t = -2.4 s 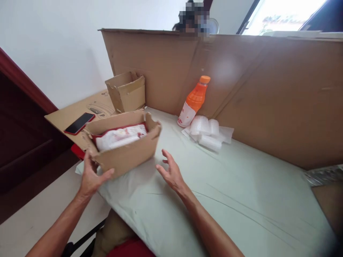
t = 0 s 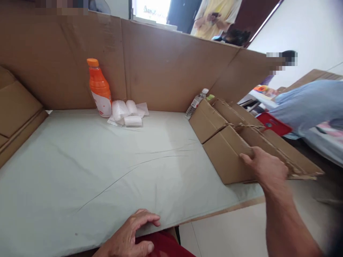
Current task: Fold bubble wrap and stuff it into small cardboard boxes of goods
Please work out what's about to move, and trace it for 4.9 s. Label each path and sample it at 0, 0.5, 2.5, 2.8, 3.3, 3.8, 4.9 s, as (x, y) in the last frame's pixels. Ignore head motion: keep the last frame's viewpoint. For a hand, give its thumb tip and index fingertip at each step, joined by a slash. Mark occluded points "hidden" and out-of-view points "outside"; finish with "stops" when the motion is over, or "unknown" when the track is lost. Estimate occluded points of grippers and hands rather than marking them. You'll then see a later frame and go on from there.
cardboard box with red snack packets: hidden (158, 167) (113, 142) (113, 140) (116, 139) (115, 125) (115, 126)
bubble wrap strip: (120, 109) (120, 109) (166, 141) (165, 139) (162, 144) (158, 149) (158, 167)
left hand: (148, 249)/(161, 222) (118, 203)/(110, 179) (101, 163)/(92, 157) (103, 164)/(93, 156) (103, 165)/(93, 157) (105, 149)/(95, 142) (142, 196)/(145, 176)

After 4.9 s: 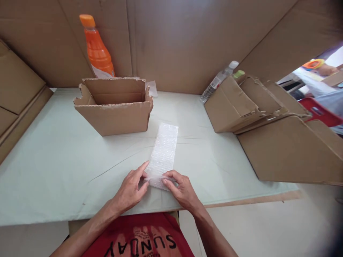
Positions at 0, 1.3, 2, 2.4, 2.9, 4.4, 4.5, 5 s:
cardboard box with red snack packets: (117, 107) (117, 107) (117, 107) (117, 107) (117, 107) (110, 146) (109, 146) (112, 137)
bubble wrap strip: (163, 155) (160, 155) (154, 166) (155, 162) (149, 165) (83, 127) (84, 126) (85, 128)
left hand: (145, 181)/(149, 162) (152, 176)/(154, 161) (145, 182)/(152, 167) (146, 176)/(151, 161) (141, 171)/(136, 155) (74, 172)/(73, 154) (74, 172)/(72, 155) (62, 171)/(13, 151)
right hand: (163, 179)/(162, 180) (166, 179)/(161, 174) (162, 182)/(159, 174) (163, 178)/(159, 171) (160, 173)/(156, 167) (116, 127)/(121, 132) (119, 131)/(120, 134) (138, 120)/(133, 118)

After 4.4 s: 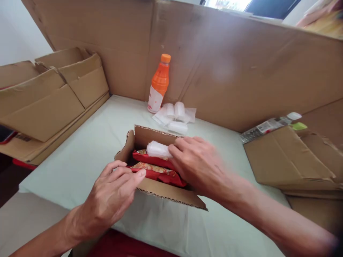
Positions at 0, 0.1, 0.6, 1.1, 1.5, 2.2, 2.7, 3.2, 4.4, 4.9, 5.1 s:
cardboard box with red snack packets: (160, 168) (159, 167) (162, 159) (173, 156) (137, 139) (107, 92) stops
cardboard box with white carton: (284, 158) (284, 158) (284, 158) (284, 158) (284, 158) (284, 158) (284, 158) (284, 158) (258, 192) (223, 205) (215, 192)
bubble wrap strip: (159, 150) (154, 147) (155, 149) (168, 148) (130, 131) (103, 84) (103, 83) (103, 83) hidden hidden hidden
left hand: (128, 183)/(145, 172) (128, 183)/(145, 173) (119, 178)/(112, 157) (139, 180)/(138, 160) (121, 182)/(110, 160) (112, 118)/(104, 109) (110, 120)/(105, 113) (118, 128)/(112, 118) (169, 189)/(165, 167) (176, 195)/(176, 173) (170, 187)/(170, 173)
right hand: (174, 154)/(177, 160) (171, 156)/(172, 159) (198, 154)/(191, 149) (186, 183)/(189, 182) (157, 145)/(158, 135) (115, 117)/(119, 107) (113, 121)/(117, 114) (135, 201)/(134, 185) (282, 225)/(268, 224) (251, 237)/(243, 221) unknown

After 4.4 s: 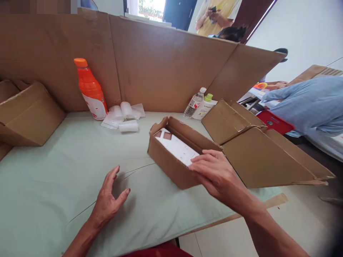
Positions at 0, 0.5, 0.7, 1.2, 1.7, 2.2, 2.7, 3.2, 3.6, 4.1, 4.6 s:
cardboard box with white carton: (181, 152) (169, 174) (160, 167) (94, 147) (95, 149) (92, 147) (108, 142) (109, 123) stops
bubble wrap strip: (129, 126) (129, 126) (129, 126) (129, 126) (137, 120) (151, 157) (151, 157) (151, 157) (149, 161) (144, 184) (141, 186)
left hand: (126, 186)/(119, 167) (132, 188)/(128, 167) (124, 183)/(122, 170) (83, 168)/(70, 165) (85, 168)/(75, 166) (84, 169)/(75, 165) (91, 164)/(85, 157) (94, 163)/(85, 153) (118, 186)/(120, 168) (131, 210)/(135, 191) (128, 212)/(129, 191)
right hand: (195, 168)/(189, 172) (194, 187)/(190, 178) unknown

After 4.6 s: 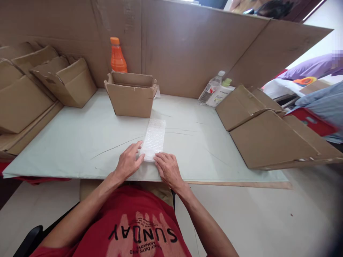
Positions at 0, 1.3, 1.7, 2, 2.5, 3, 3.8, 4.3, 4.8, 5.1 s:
bubble wrap strip: (153, 141) (143, 148) (144, 150) (143, 149) (145, 150) (150, 153) (161, 79) (154, 93) (152, 90) (152, 90)
left hand: (142, 156)/(144, 143) (138, 154)/(139, 142) (135, 158)/(139, 145) (135, 150)/(136, 140) (135, 151)/(128, 140) (144, 153)/(145, 142) (118, 88)/(120, 73) (119, 91)/(124, 81) stops
right hand: (156, 162)/(152, 160) (152, 162)/(149, 154) (152, 157)/(147, 152) (148, 153)/(146, 146) (152, 153)/(149, 149) (156, 156)/(153, 147) (169, 78)/(169, 76) (152, 88)/(152, 92) (156, 88)/(155, 90) (152, 92)/(151, 94)

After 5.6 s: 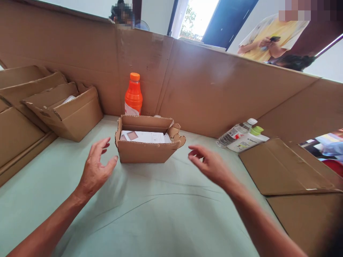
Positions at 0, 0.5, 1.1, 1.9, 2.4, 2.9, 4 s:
cardboard box with white carton: (147, 141) (126, 148) (0, 152) (7, 146) stops
bubble wrap strip: (167, 138) (147, 140) hidden hidden hidden hidden hidden
phone in red case: hidden outside outside outside outside (38, 225) (46, 232)
left hand: (118, 155)/(113, 137) (101, 194)/(88, 171) (27, 195)/outside unknown
right hand: (188, 153)/(185, 146) (148, 157)/(149, 154) (79, 169)/(73, 158) (80, 167)/(76, 163) (68, 177)/(61, 173) (38, 245)/(38, 233) (91, 215)/(94, 195)

